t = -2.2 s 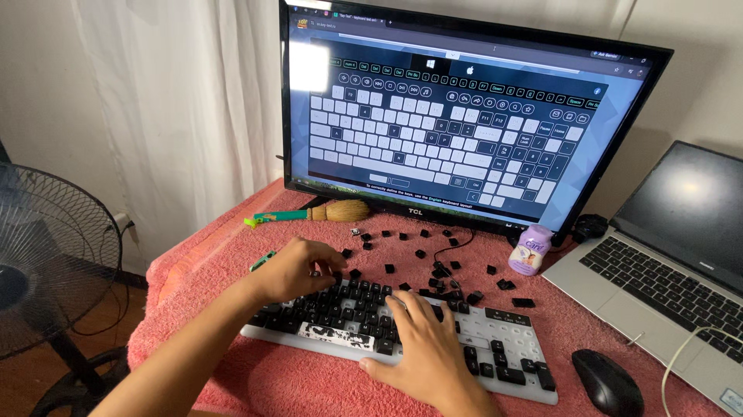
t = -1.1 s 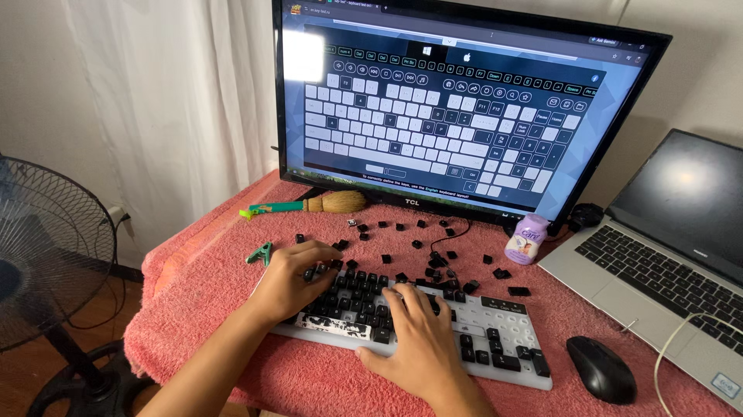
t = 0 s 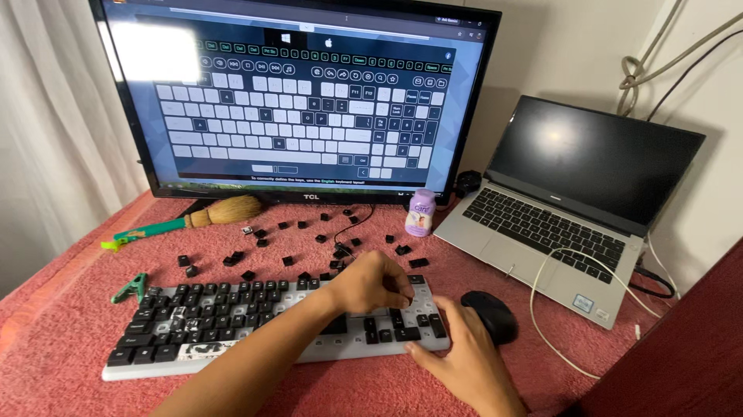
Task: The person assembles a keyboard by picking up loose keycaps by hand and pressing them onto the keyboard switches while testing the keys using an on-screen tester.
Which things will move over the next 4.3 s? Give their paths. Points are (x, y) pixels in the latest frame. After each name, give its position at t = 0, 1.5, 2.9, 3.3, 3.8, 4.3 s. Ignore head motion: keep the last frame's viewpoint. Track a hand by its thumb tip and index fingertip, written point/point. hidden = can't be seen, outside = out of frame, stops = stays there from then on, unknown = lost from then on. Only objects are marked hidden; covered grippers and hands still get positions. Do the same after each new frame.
black keycap: (407, 300) (390, 296) (384, 295) hidden hidden hidden
left hand: (404, 306)/(407, 296) (383, 300)/(396, 302) (383, 298)/(391, 299) (385, 299)/(389, 303) (398, 306)/(406, 296) (399, 310)/(399, 294)
right hand: (408, 347)/(433, 299) (405, 350)/(410, 306) (406, 354)/(403, 301) (406, 353)/(403, 301) (410, 355)/(406, 306) (409, 354)/(406, 311)

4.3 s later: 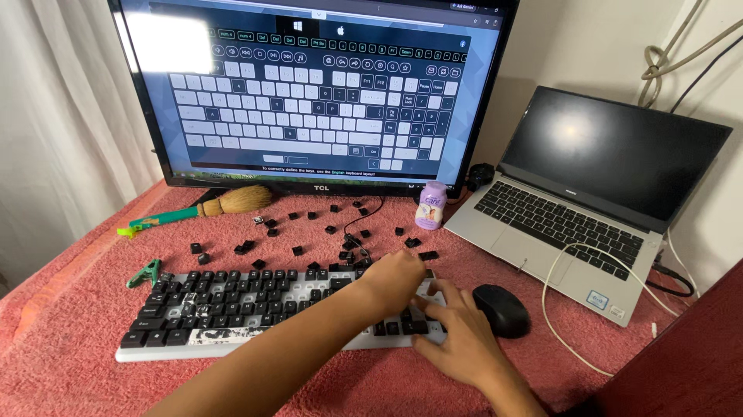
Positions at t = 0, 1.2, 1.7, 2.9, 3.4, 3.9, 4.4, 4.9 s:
black keycap: hidden hidden hidden hidden hidden (349, 240) (345, 238) (333, 242)
left hand: (408, 300)/(408, 284) (390, 292)/(404, 290) (389, 295)/(401, 294) (311, 238)/(323, 235) (353, 244)/(358, 238) (337, 252)/(353, 234) (345, 253)/(350, 236) (339, 254)/(345, 236)
right hand: (417, 343)/(414, 301) (411, 344)/(410, 290) (409, 346)/(415, 302) (409, 353)/(414, 286) stops

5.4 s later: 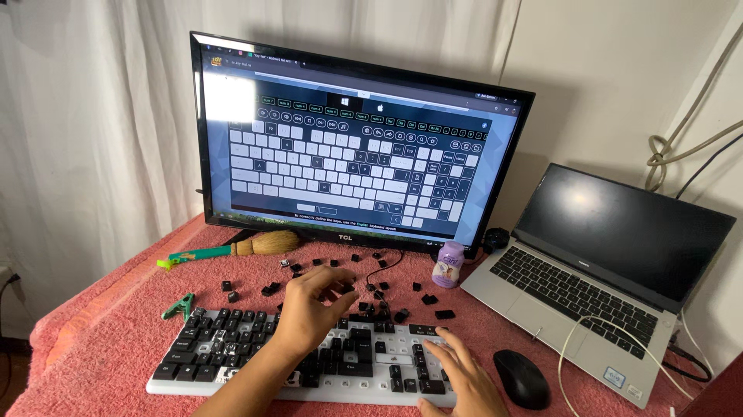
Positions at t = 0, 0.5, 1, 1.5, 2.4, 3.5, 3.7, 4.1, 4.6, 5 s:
black keycap: (346, 288) (345, 287) (346, 288) (346, 285) (347, 283) (313, 261) (305, 262) (178, 246) hidden hidden
left hand: (354, 296)/(353, 278) (352, 292)/(357, 276) (353, 297)/(356, 278) (351, 293)/(354, 277) (351, 294)/(353, 271) (323, 267)/(320, 251) (307, 263)/(306, 248) (193, 244)/(189, 236) (227, 288)/(227, 268) (221, 288)/(231, 273)

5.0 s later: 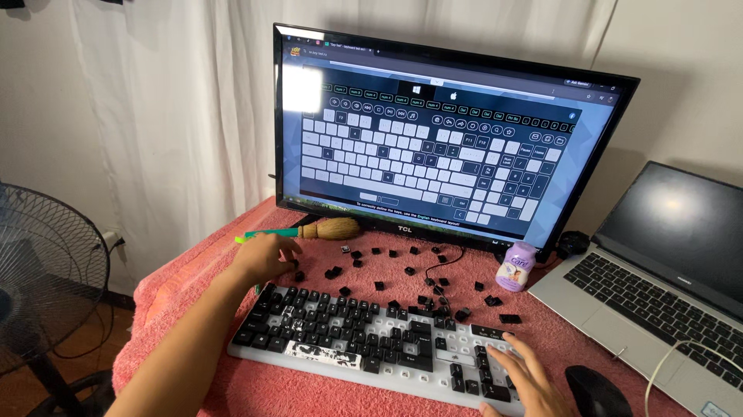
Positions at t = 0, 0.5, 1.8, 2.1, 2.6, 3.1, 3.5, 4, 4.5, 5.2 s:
black keycap: (345, 291) (345, 291) (370, 274) (368, 278) (340, 247) (338, 259) (335, 255) (335, 255) (334, 263) (343, 257)
left hand: (289, 267)/(298, 254) (279, 278)/(285, 268) (363, 279)/(374, 269) (360, 283)/(366, 272) (346, 258)/(348, 242) (347, 266)/(346, 253) (344, 261)/(346, 248) (344, 261)/(347, 247) (346, 270)/(339, 260) (349, 265)/(352, 249)

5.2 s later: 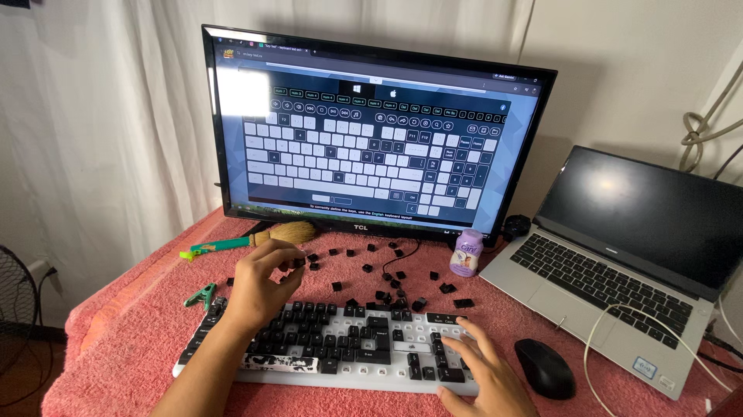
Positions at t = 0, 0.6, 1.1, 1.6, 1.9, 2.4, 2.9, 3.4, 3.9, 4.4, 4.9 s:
black keycap: (296, 263) (303, 263) (336, 287) (399, 284) (394, 295) (384, 288) (390, 317) hidden hidden hidden hidden
left hand: (302, 270)/(303, 253) (306, 271)/(307, 253) (335, 293)/(344, 277) (402, 294)/(408, 283) (395, 305)/(400, 293) (387, 295)/(393, 279) (397, 329)/(404, 317) (390, 326)/(400, 323) (389, 324)/(397, 326) (391, 325)/(400, 325) (389, 322)/(400, 320)
right hand: (443, 392)/(446, 341) (443, 393)/(447, 342) (442, 396)/(449, 337) (400, 384)/(415, 328) (389, 384)/(409, 336) (398, 385)/(410, 331) (397, 388)/(421, 325) (397, 388)/(415, 328) (397, 387)/(415, 329) (398, 383)/(415, 327) (397, 381)/(416, 321)

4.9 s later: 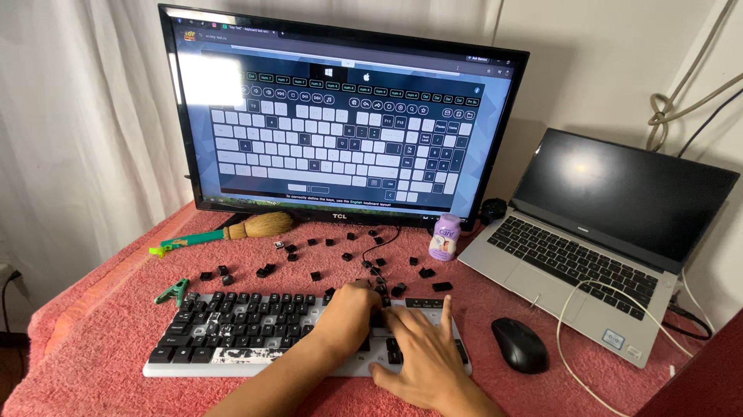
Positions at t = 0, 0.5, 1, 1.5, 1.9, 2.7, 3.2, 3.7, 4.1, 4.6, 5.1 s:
right hand: (375, 368)/(393, 308) (373, 375)/(387, 310) (377, 374)/(384, 326) (370, 376)/(379, 313) (369, 379)/(376, 312) (371, 379)/(375, 313) (368, 377)/(382, 309) stops

